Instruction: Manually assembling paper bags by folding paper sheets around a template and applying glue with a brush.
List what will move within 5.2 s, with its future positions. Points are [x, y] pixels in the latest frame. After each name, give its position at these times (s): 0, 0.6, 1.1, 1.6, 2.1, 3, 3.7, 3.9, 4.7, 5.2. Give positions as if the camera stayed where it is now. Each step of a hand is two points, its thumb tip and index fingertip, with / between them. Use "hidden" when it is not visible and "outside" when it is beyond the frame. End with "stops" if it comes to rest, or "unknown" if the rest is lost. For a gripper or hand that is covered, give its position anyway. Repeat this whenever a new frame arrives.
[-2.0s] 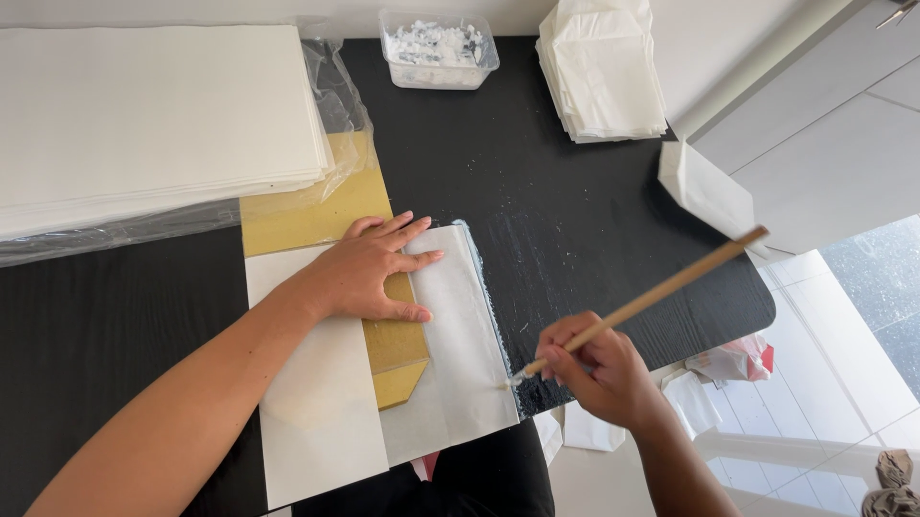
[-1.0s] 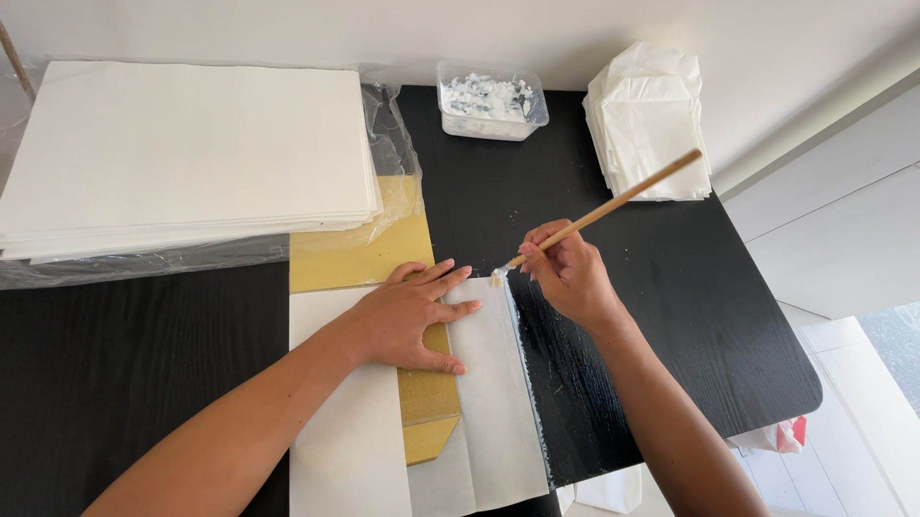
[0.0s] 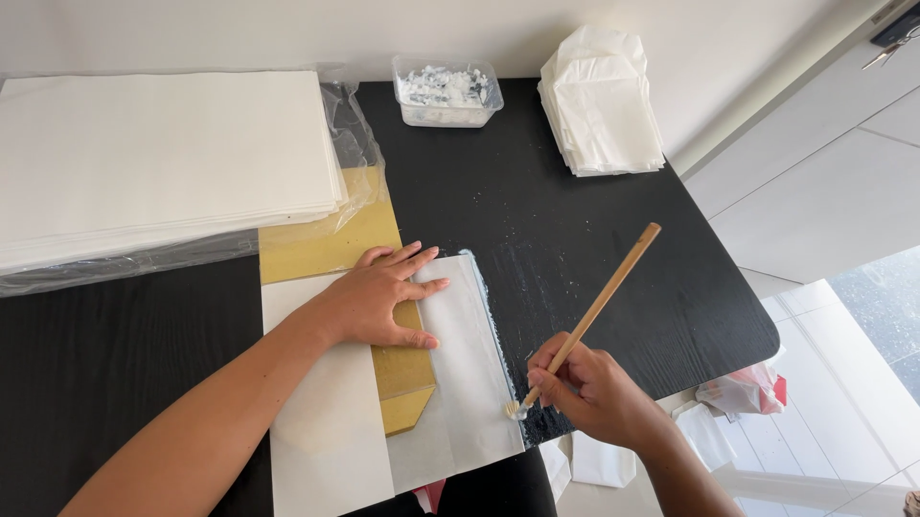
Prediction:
wooden glue brush: [586, 319] [619, 81] [526, 93] [517, 119] stops
white paper sheet for bag: [388, 381] [385, 374] [384, 353] [388, 377] [387, 388] [389, 388] [388, 386] [386, 389] [358, 392] [350, 396]
left hand: [438, 342]/[449, 284] [442, 325]/[447, 272] [440, 310]/[442, 256] [442, 306]/[425, 240] [417, 261]/[399, 211] [411, 266]/[411, 209] [341, 384]/[312, 316] [346, 400]/[300, 334] [359, 417]/[330, 324] [380, 405]/[366, 320]
right hand: [533, 379]/[538, 382] [574, 88]/[550, 105] [495, 92]/[496, 94] [478, 216]/[472, 202] [406, 315]/[414, 260] [475, 235]/[457, 264] [527, 332]/[477, 317] [516, 318]/[463, 311] [507, 307]/[449, 278] [443, 314]/[422, 274]

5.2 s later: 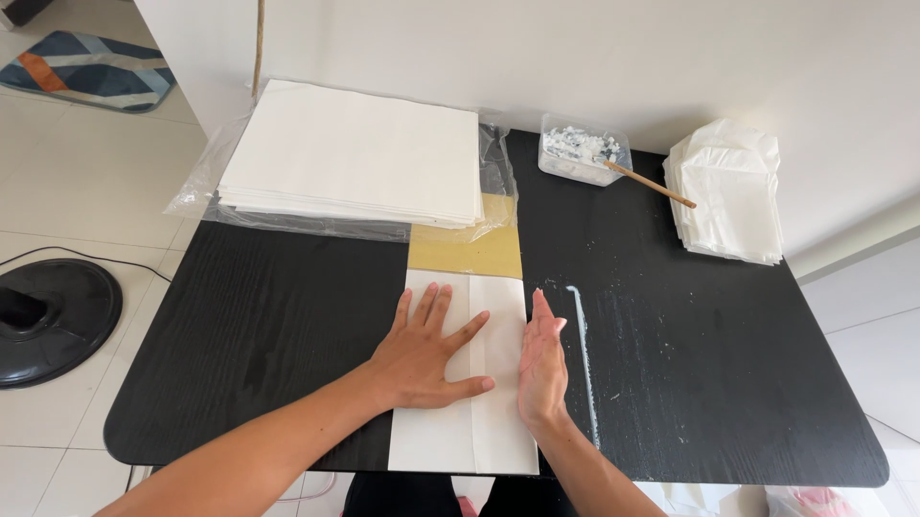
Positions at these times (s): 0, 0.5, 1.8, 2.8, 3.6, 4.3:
left hand: [494, 382]/[489, 314] [495, 381]/[482, 305] [482, 411]/[478, 304] [471, 516]/[486, 437] [474, 516]/[485, 443] [480, 495]/[486, 430]
right hand: [562, 324]/[541, 290] [530, 314]/[521, 289] [468, 454]/[492, 371] [490, 344]/[472, 310] [474, 368]/[472, 301] [464, 357]/[470, 285]

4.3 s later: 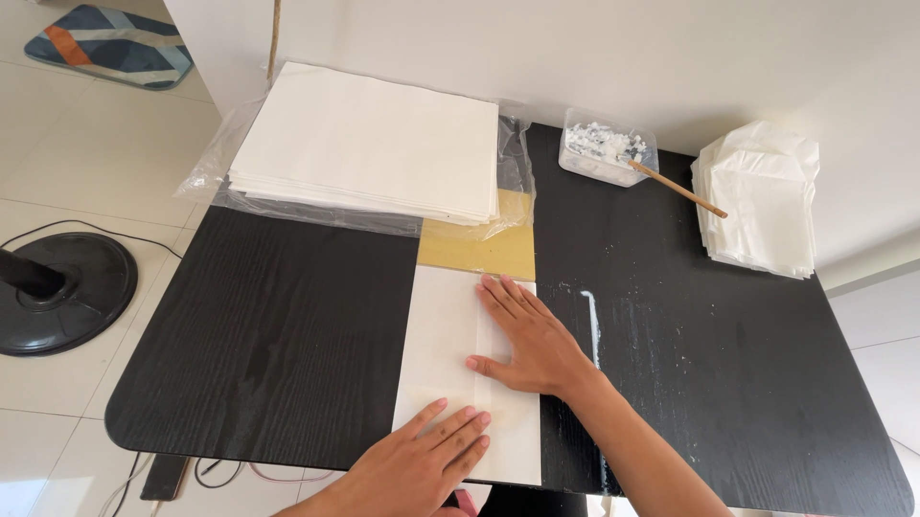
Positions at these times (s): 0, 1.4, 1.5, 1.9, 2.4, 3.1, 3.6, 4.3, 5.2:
white paper sheet for bag: [469, 371] [467, 378] [468, 378] [468, 378] [469, 379] [474, 383] stops
left hand: [478, 504]/[488, 437] [404, 436]/[422, 349] [395, 461]/[424, 348] outside/[436, 382] [447, 478]/[447, 401] [415, 438]/[449, 384] [443, 404]/[462, 357] [463, 374]/[457, 349] [495, 358]/[481, 373]
right hand: [469, 359]/[479, 285] [518, 438]/[520, 354] [518, 456]/[521, 360] outside/[506, 420] [499, 472]/[499, 420] [528, 467]/[508, 404] [502, 423]/[509, 384] [515, 399]/[518, 369] [516, 382]/[502, 362]

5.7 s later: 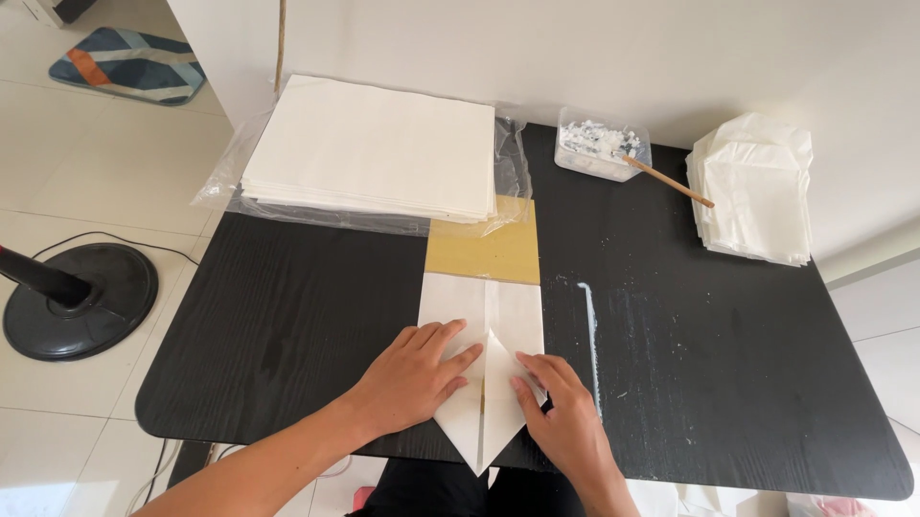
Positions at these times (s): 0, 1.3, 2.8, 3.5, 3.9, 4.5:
left hand: [463, 380]/[478, 347] [494, 339]/[497, 345] [480, 389]/[473, 340] [463, 382]/[469, 342] [466, 374]/[479, 342] [472, 365]/[477, 333]
right hand: [516, 384]/[518, 356] [504, 349]/[497, 364] [507, 368]/[513, 378] [525, 380]/[525, 366] [513, 370]/[514, 352] [502, 358]/[513, 353]

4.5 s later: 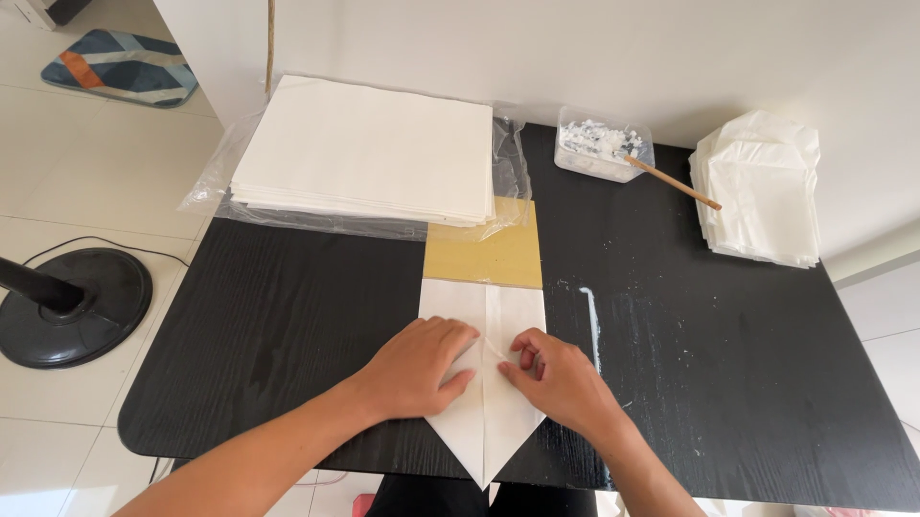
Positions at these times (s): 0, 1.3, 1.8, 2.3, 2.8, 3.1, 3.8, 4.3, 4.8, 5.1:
left hand: [471, 375]/[476, 341] [505, 337]/[490, 352] [500, 360]/[490, 343] [466, 383]/[465, 366] [470, 381]/[480, 344] [471, 381]/[478, 343] [461, 413]/[475, 399] [484, 468]/[476, 396] [473, 483]/[479, 403] [476, 481]/[476, 411]
right hand: [502, 368]/[513, 362] [517, 369]/[526, 389] [520, 372]/[532, 392] [523, 402]/[515, 371] [516, 391]/[498, 354] [509, 383]/[491, 344] [509, 388]/[501, 344] [505, 459]/[518, 398] [485, 495]/[496, 416] [477, 496]/[474, 475]

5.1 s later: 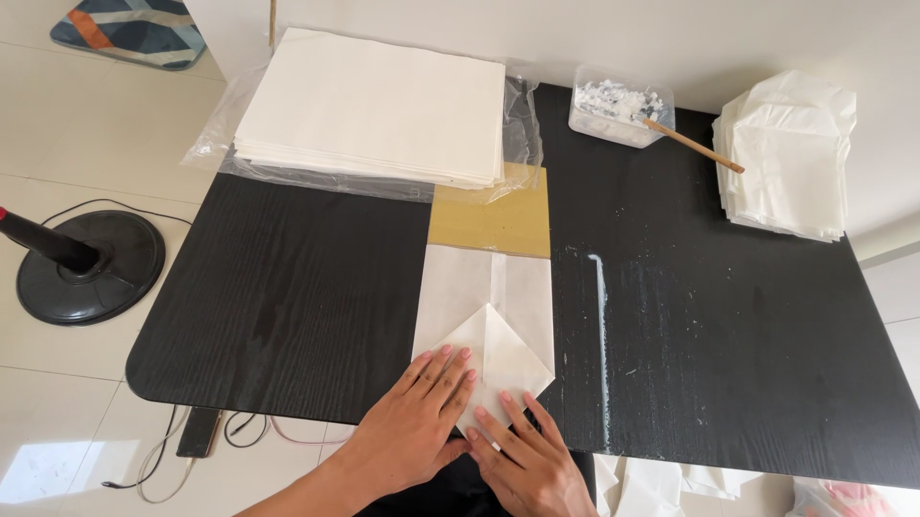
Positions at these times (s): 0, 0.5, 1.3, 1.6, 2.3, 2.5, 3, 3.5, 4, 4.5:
left hand: [473, 441]/[475, 373] [452, 441]/[463, 418] [468, 440]/[468, 418] [456, 448]/[460, 420] [468, 415]/[455, 415] [471, 404]/[462, 389] [482, 385]/[462, 354] [467, 362]/[463, 366] [467, 346]/[464, 351] [451, 358]/[477, 358]
right hand: [472, 454]/[470, 433] [499, 448]/[489, 430] [501, 430]/[509, 416] [501, 448]/[500, 443] [507, 423]/[510, 416] [508, 411]/[509, 408] [509, 368]/[512, 359] [514, 371]/[507, 365] [512, 356]/[507, 355] [510, 380]/[501, 372]

